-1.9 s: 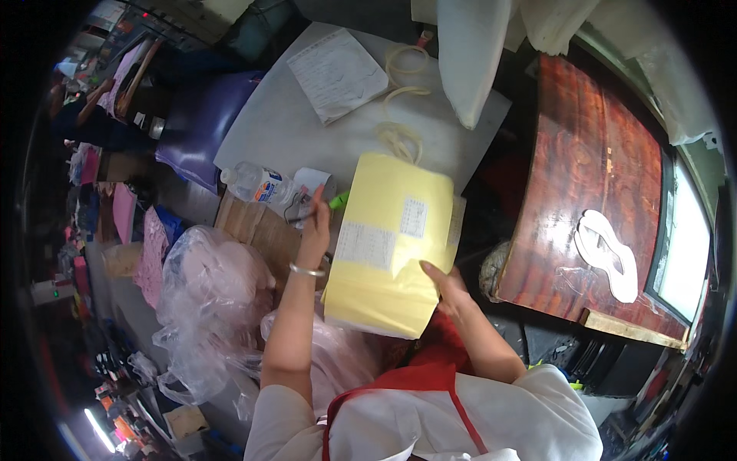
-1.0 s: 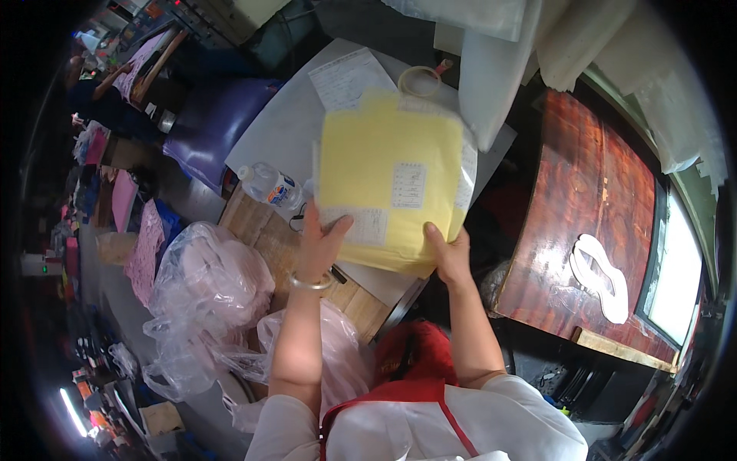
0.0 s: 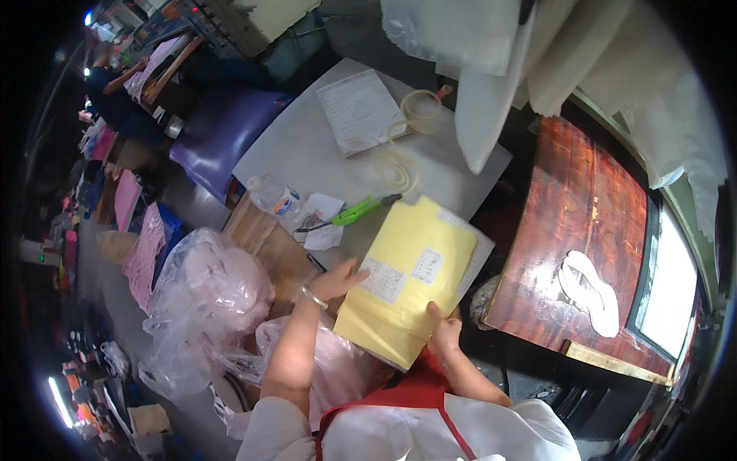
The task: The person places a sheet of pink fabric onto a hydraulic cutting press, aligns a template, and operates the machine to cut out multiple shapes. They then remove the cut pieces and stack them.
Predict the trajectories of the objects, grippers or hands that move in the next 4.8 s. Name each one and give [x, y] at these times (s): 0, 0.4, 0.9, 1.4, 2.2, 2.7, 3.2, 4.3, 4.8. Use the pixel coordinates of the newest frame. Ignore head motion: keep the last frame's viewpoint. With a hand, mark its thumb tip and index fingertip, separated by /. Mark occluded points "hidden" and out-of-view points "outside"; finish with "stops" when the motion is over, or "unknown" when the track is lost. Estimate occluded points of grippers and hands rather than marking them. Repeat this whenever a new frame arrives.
stack of yellow paper envelopes: [409, 280] [422, 239] [428, 211] [433, 198] [439, 194] [433, 193] [430, 206] stops
small clear bag of pink cutouts: [328, 363] [328, 363] [328, 363] [328, 363] [328, 363] [328, 363] [328, 363] [289, 392] [249, 392]
left hand: [370, 275]/[368, 266] [365, 274]/[361, 262] [370, 250]/[357, 229] [343, 304]/[339, 285] [379, 227]/[374, 225] [376, 230]/[372, 230] [365, 241]/[355, 225] [274, 391]/[245, 377] [300, 425]/[277, 411]
right hand: [430, 303]/[441, 293] [446, 242]/[453, 235] [459, 215]/[480, 215] [406, 251]/[415, 228] [424, 230]/[427, 231] [416, 240]/[419, 233] [424, 256]/[430, 250] [279, 384]/[260, 363] [284, 396]/[271, 379]

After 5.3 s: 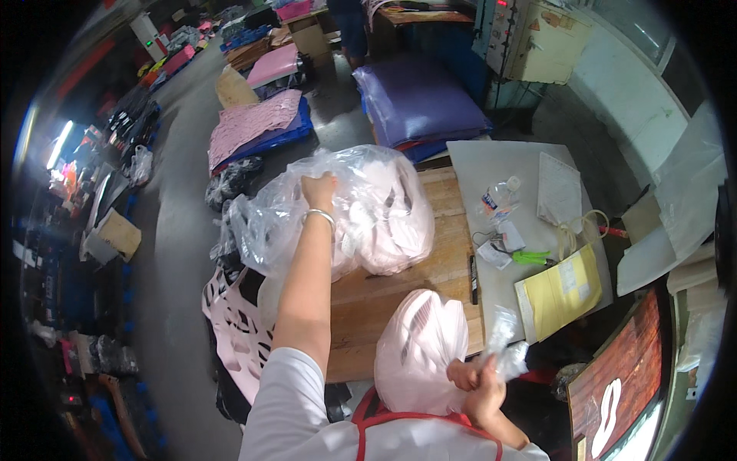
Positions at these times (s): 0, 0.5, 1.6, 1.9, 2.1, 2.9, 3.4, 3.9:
small clear bag of pink cutouts: [421, 352] [474, 350] [471, 347] [438, 344] [438, 343] [447, 310] [447, 338] [441, 341]
labelled clear bag of pink cutouts: [386, 213] [391, 212] [376, 348] [360, 349] [349, 348] [368, 334] [367, 332] [360, 333]
left hand: [330, 172]/[311, 175] [371, 147]/[367, 150] [295, 366]/[297, 364] [327, 387]/[319, 390] [246, 365]/[281, 379] [471, 393]/[472, 379] [443, 366]/[444, 332] [422, 348]/[420, 335]
right hand: [493, 361]/[477, 386] [549, 352]/[524, 379] [540, 329]/[519, 358] [479, 333]/[465, 359] [514, 324]/[494, 347] [435, 367]/[429, 338] [423, 375]/[444, 332] [439, 332]/[436, 333]

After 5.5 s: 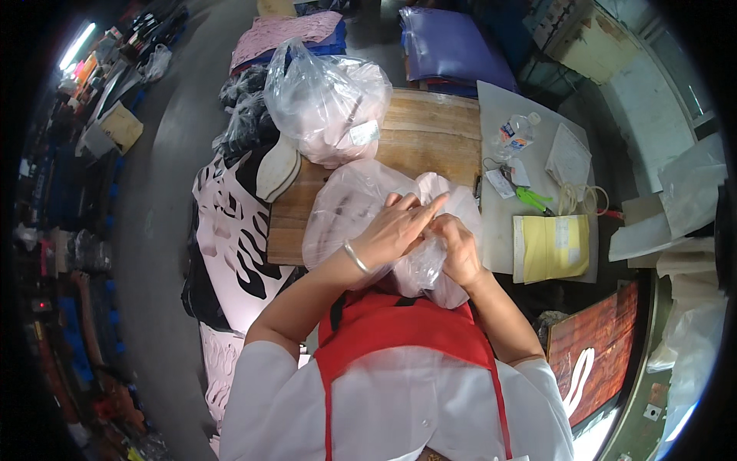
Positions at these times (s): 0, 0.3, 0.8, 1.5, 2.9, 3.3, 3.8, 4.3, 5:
small clear bag of pink cutouts: [443, 240] [445, 239] [448, 244] [449, 225] [445, 234] stops
labelled clear bag of pink cutouts: [349, 213] [352, 213] [360, 232] [368, 209] [360, 217] stops
left hand: [418, 237]/[432, 214] [418, 230]/[432, 204] [443, 207]/[438, 190] [416, 265]/[417, 264] [423, 241]/[422, 231] [423, 227]/[421, 226] [399, 244]/[402, 216] [402, 252]/[401, 226] [399, 262]/[394, 234]
right hand: [434, 242]/[434, 226] [424, 243]/[431, 231] [426, 256]/[421, 248] [435, 246]/[432, 247] [438, 250]/[434, 228] [441, 248]/[435, 224] [435, 244]/[425, 226] [424, 244]/[420, 232] [420, 221]/[417, 221]

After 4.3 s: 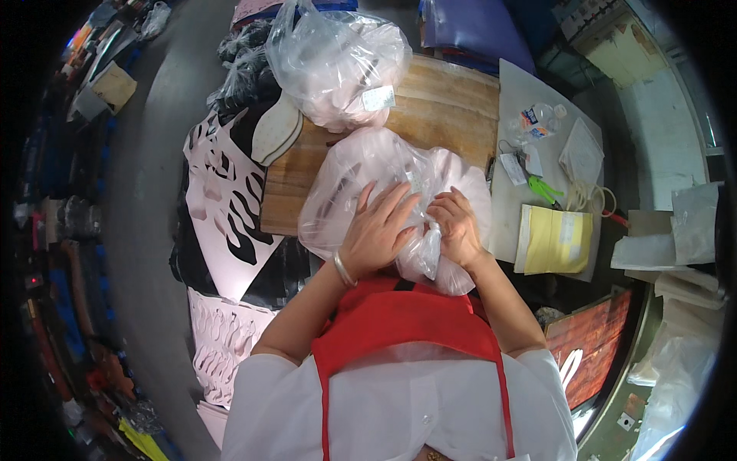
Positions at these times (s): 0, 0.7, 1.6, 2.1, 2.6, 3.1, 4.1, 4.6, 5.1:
small clear bag of pink cutouts: [456, 217] [450, 216] [454, 219] [446, 224] [444, 238] [410, 283] [178, 308] [134, 208] [197, 71]
labelled clear bag of pink cutouts: [359, 194] [360, 191] [372, 186] [367, 196] [364, 198] [357, 214] [215, 241] [164, 159] [185, 84]
left hand: [410, 234]/[411, 205] [403, 242]/[402, 212] [384, 236]/[375, 201] [310, 250]/[301, 228] [322, 300]/[314, 282] [318, 302]/[311, 288] [229, 342]/[243, 330] [193, 298]/[203, 280] [225, 310]/[234, 307]
right hand: [432, 225]/[430, 213] [430, 201]/[427, 200] [428, 233]/[433, 219] [427, 224]/[431, 218] [423, 234]/[433, 222] [420, 221]/[432, 233] [189, 306]/[196, 298] [155, 192]/[163, 192] [236, 78]/[241, 69]

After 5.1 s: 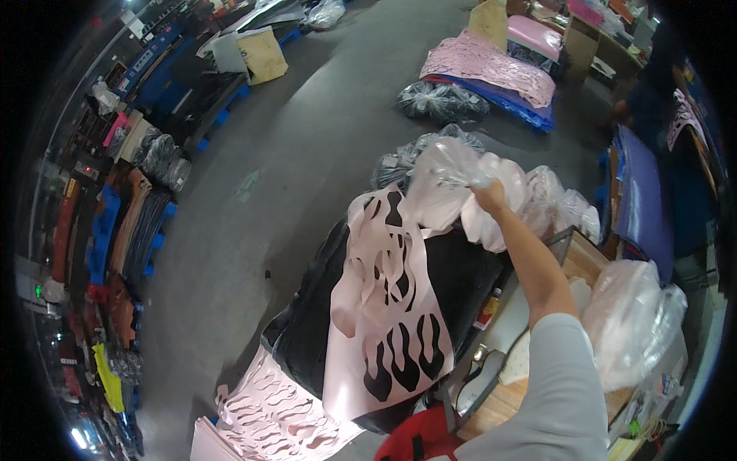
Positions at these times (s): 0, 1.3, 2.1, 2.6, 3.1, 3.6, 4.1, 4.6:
small clear bag of pink cutouts: [493, 205] [522, 263] hidden hidden hidden hidden hidden hidden
labelled clear bag of pink cutouts: [441, 184] [560, 275] hidden hidden hidden hidden hidden hidden
left hand: [334, 438]/[342, 433] [335, 423]/[336, 413] [585, 362]/[607, 340] [527, 460]/[530, 457] outside outside outside outside
right hand: [468, 189]/[475, 179] [495, 460]/[499, 452] outside outside outside outside outside outside

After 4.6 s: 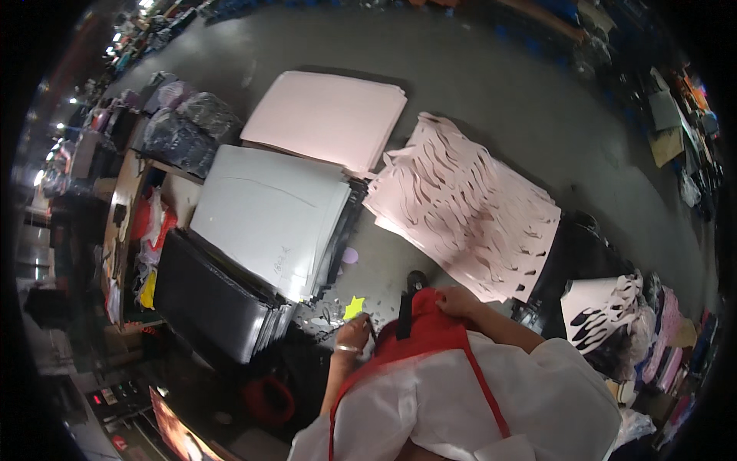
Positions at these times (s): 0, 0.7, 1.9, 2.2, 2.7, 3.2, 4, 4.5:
uncut pink fabric sheet: [326, 119] [326, 119] [333, 88] [378, 105] [437, 133] [578, 291] outside outside
left hand: [367, 325]/[366, 316] [356, 188]/[359, 189] [327, 124]/[332, 133] [378, 99]/[381, 113] [495, 142]/[492, 160] [581, 267]/[566, 274] outside outside
right hand: [437, 303]/[438, 296] [428, 321]/[437, 335] [385, 294]/[391, 311] [401, 292]/[405, 303] [430, 273]/[427, 279] [504, 322]/[478, 300] outside outside

